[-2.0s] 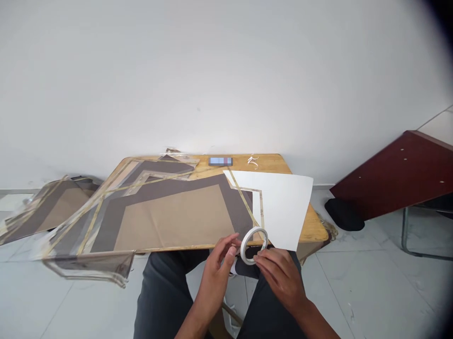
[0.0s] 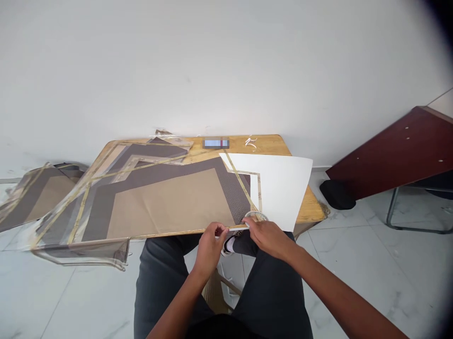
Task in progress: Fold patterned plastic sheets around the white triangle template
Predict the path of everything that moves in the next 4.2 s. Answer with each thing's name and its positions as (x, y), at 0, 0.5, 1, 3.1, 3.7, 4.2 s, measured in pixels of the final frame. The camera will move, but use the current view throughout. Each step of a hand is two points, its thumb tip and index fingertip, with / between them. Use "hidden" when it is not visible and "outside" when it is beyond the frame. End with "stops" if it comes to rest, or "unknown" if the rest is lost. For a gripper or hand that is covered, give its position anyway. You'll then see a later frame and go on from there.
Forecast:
white tape roll: (256, 221) (258, 215) (259, 214) hidden (289, 209) (285, 209)
white tape backing strip: (237, 228) (234, 221) (233, 222) (227, 225) (233, 223) (233, 224)
left hand: (226, 229)/(225, 233) (220, 222)/(221, 224) (219, 223)/(220, 226) (240, 238)/(248, 224) (239, 241)/(248, 224) (213, 244)/(222, 226)

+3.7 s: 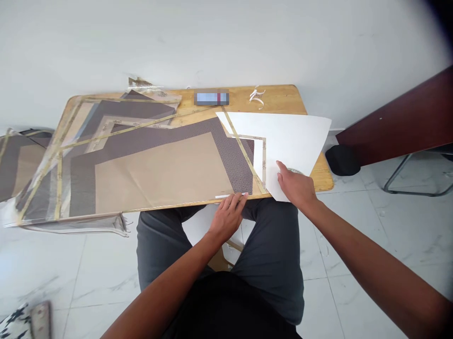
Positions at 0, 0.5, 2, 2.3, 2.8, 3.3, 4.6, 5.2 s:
white tape backing strip: (231, 195) (231, 196) (216, 201) (216, 201) (218, 201) hidden hidden (219, 202)
left hand: (237, 212)/(248, 196) (210, 217)/(219, 199) (207, 220)/(215, 204) (207, 220)/(215, 204) (207, 220)/(215, 204) (207, 220)/(216, 204) (208, 219)/(212, 204) (208, 220)/(211, 204)
right hand: (282, 175)/(281, 162) (257, 208)/(247, 193) (220, 198)/(222, 199) stops

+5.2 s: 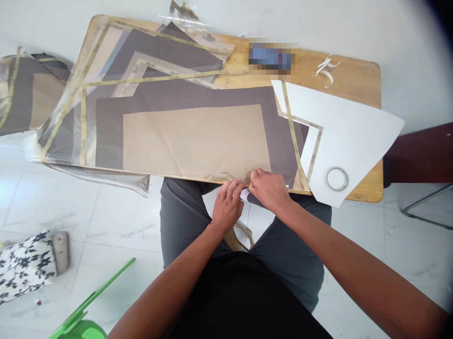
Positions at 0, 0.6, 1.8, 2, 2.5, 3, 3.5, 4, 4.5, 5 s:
white tape backing strip: (252, 185) (256, 184) (293, 223) (293, 224) (274, 237) (274, 239) (272, 243) (293, 156) (308, 97) hidden
left hand: (236, 200)/(244, 185) (235, 200)/(244, 185) (296, 226)/(292, 218) (300, 241)/(293, 225) (279, 232)/(275, 225) (287, 247)/(282, 234) (280, 248)/(267, 237) (267, 203)/(261, 199) (245, 168)/(247, 164) unknown
right hand: (255, 181)/(254, 181) (259, 183)/(259, 183) (296, 225)/(297, 229) (293, 230)/(294, 235) (294, 249)/(280, 237) (281, 242)/(274, 235) (280, 248)/(270, 241) (271, 211)/(261, 203) (308, 97)/(300, 111) unknown

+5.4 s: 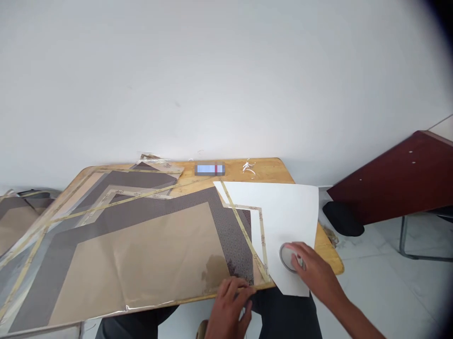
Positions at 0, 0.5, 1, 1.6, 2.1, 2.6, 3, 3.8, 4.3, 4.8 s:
white tape roll: (291, 257) (324, 270) (387, 301) outside outside hidden (317, 277) (292, 243) (264, 205) (288, 213)
white triangle template: (280, 224) (282, 228) (318, 252) (391, 322) (363, 325) (329, 329) (179, 219) (158, 233) (154, 233) (155, 228)
left hand: (245, 299)/(256, 290) (286, 293)/(287, 290) outside/(341, 333) outside unknown
right hand: (291, 252)/(285, 244) (323, 289)/(317, 278) (369, 310)/(365, 304) outside unknown

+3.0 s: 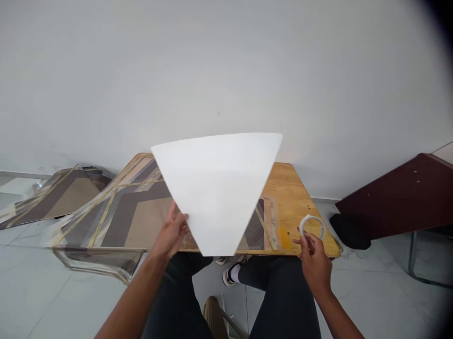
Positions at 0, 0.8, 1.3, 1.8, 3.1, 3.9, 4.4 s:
white tape roll: (312, 229) (297, 222) (277, 192) (296, 200) (310, 229) stops
white triangle template: (218, 186) (194, 202) (193, 200) (193, 197) (196, 195) (211, 203) (225, 199)
brown patterned plastic sheet: (159, 212) (159, 212) (159, 212) (159, 212) (194, 209) (213, 214) (228, 213)
left hand: (193, 214)/(184, 195) (173, 223)/(171, 211) (188, 252)/(197, 239) (186, 250)/(195, 242) (189, 248)/(195, 242) (210, 253)/(216, 243) (228, 246)/(233, 237)
right hand: (303, 240)/(305, 236) (294, 227)/(294, 227) (277, 197)/(276, 198) (295, 208)/(295, 208) (278, 237)/(279, 249) (308, 244)/(309, 254) (320, 241)/(323, 248)

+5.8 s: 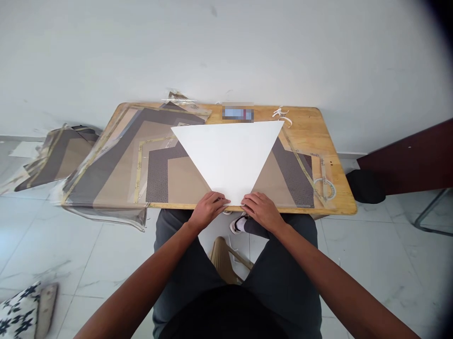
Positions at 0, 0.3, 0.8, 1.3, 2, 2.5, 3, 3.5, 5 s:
left hand: (227, 206)/(231, 202) (226, 205)/(231, 200) (227, 198)/(229, 198) (228, 194)/(228, 195) (227, 194)/(226, 195) (221, 201)/(224, 200) (219, 205)/(222, 203) (218, 210)/(220, 209) (216, 209)/(218, 206)
right hand: (243, 207)/(240, 205) (245, 205)/(241, 204) (244, 198)/(243, 199) (245, 194)/(243, 195) (244, 195)/(243, 195) (242, 200)/(239, 199) (238, 205)/(234, 203) (237, 210)/(231, 208) (234, 209)/(229, 210)

